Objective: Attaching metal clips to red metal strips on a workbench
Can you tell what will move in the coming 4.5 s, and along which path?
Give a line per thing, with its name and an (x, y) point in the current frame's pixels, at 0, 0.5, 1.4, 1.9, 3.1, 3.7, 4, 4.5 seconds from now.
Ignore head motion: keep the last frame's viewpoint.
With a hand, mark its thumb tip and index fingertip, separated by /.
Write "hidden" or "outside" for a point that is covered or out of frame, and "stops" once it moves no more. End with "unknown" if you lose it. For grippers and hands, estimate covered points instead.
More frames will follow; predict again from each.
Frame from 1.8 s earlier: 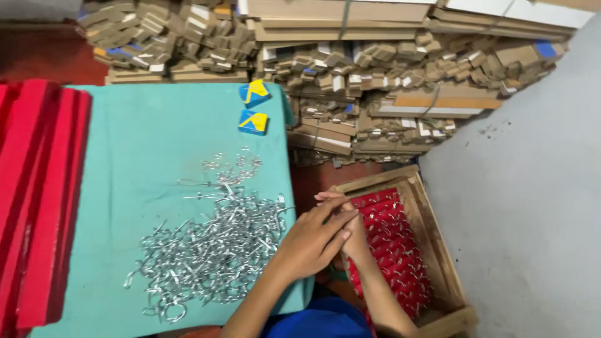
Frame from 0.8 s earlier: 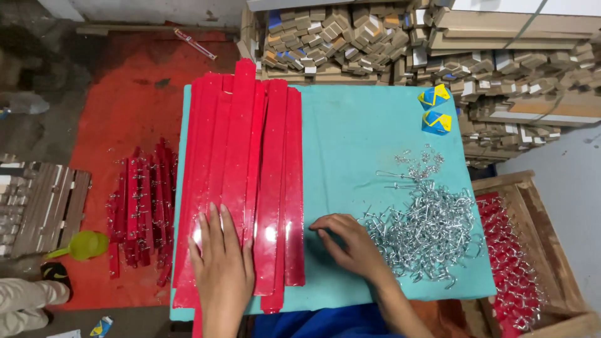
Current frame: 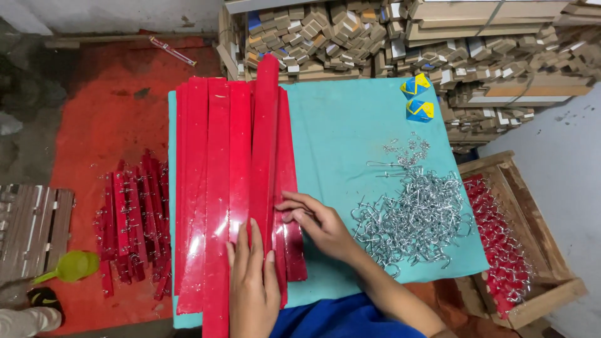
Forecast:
long red strip: (264, 174) (315, 183) (323, 177) stops
small metal screw eye: hidden hidden hidden hidden hidden hidden (392, 129) (325, 109)
left hand: (271, 257)/(254, 222) (312, 257)/(305, 227) (285, 245)/(303, 217) (315, 184)/(322, 157) (305, 189)/(320, 155) (305, 188)/(320, 153) (305, 189)/(321, 154) (304, 189)/(323, 157)
right hand: (296, 212)/(283, 193) (314, 196)/(316, 178) (322, 186)/(326, 155) (321, 183)/(326, 156) (401, 140)/(396, 133) (397, 138)/(397, 133) (396, 130)/(394, 127) (326, 107)/(322, 100)

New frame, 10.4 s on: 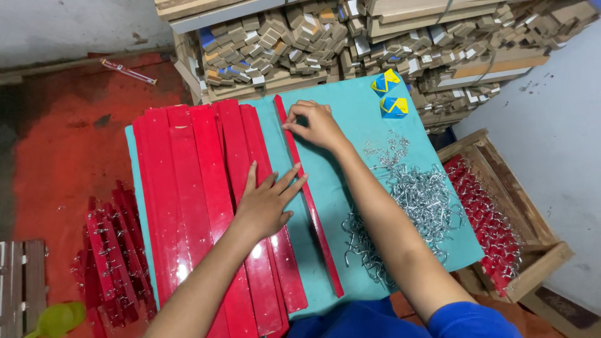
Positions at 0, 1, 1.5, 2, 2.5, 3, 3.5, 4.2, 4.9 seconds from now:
long red strip: (308, 194) (308, 194) (307, 194) (309, 199) (310, 197) (311, 195) (297, 162) stops
left hand: (290, 214)/(305, 177) (291, 212)/(304, 175) (291, 213)/(304, 177) (289, 214)/(305, 181) (290, 210)/(308, 177) (309, 245)/(323, 225) (296, 216)/(310, 189) (297, 224)/(315, 207) (297, 225)/(314, 204)
right hand: (285, 128)/(289, 124) (283, 126)/(290, 124) (282, 124)/(286, 129) (289, 152)/(296, 149) (371, 146)/(366, 141) (371, 147)/(371, 145) (368, 146)/(368, 144) (319, 214)/(318, 208) (318, 217)/(319, 212)

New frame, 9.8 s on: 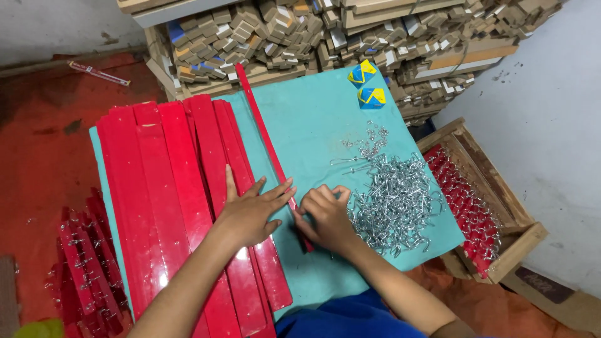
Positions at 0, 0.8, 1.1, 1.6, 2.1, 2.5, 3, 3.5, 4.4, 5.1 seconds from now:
small metal screw eye: (297, 211) (296, 211) (297, 213) (296, 210) (295, 210) (296, 211) (294, 212) (296, 208) hidden (278, 222)
left hand: (278, 222)/(292, 191) (277, 222)/(292, 191) (278, 222)/(292, 192) (278, 223)/(292, 191) (277, 223)/(291, 192) (278, 223)/(291, 192) (277, 223)/(293, 191) (278, 223)/(293, 191) (279, 229)/(291, 193) (273, 238)/(278, 198)

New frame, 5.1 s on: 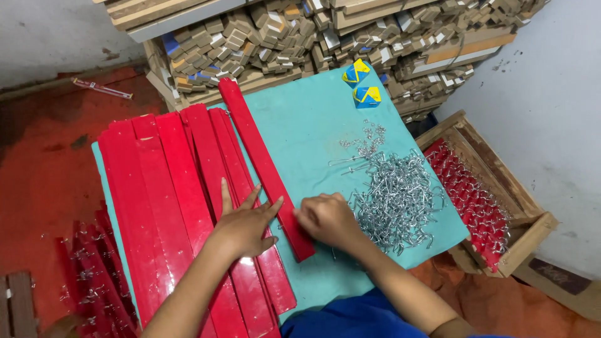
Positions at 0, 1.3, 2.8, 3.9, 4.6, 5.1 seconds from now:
long red strip: (266, 169) (268, 170) (335, 102) (280, 164) stops
small metal screw eye: (227, 113) hidden (293, 206) hidden hidden hidden
small metal screw eye: (280, 226) hidden hidden (249, 106) stops
left hand: (275, 243)/(278, 202) (276, 238)/(279, 201) (291, 216)/(294, 167) (279, 237)/(288, 199) (277, 229)/(285, 197) (277, 229)/(285, 198)
right hand: (299, 211)/(307, 220) (316, 227)/(289, 228) (360, 36)/(350, 41) (271, 125)/(269, 100) (395, 181)/(399, 168) (384, 174)/(386, 173)

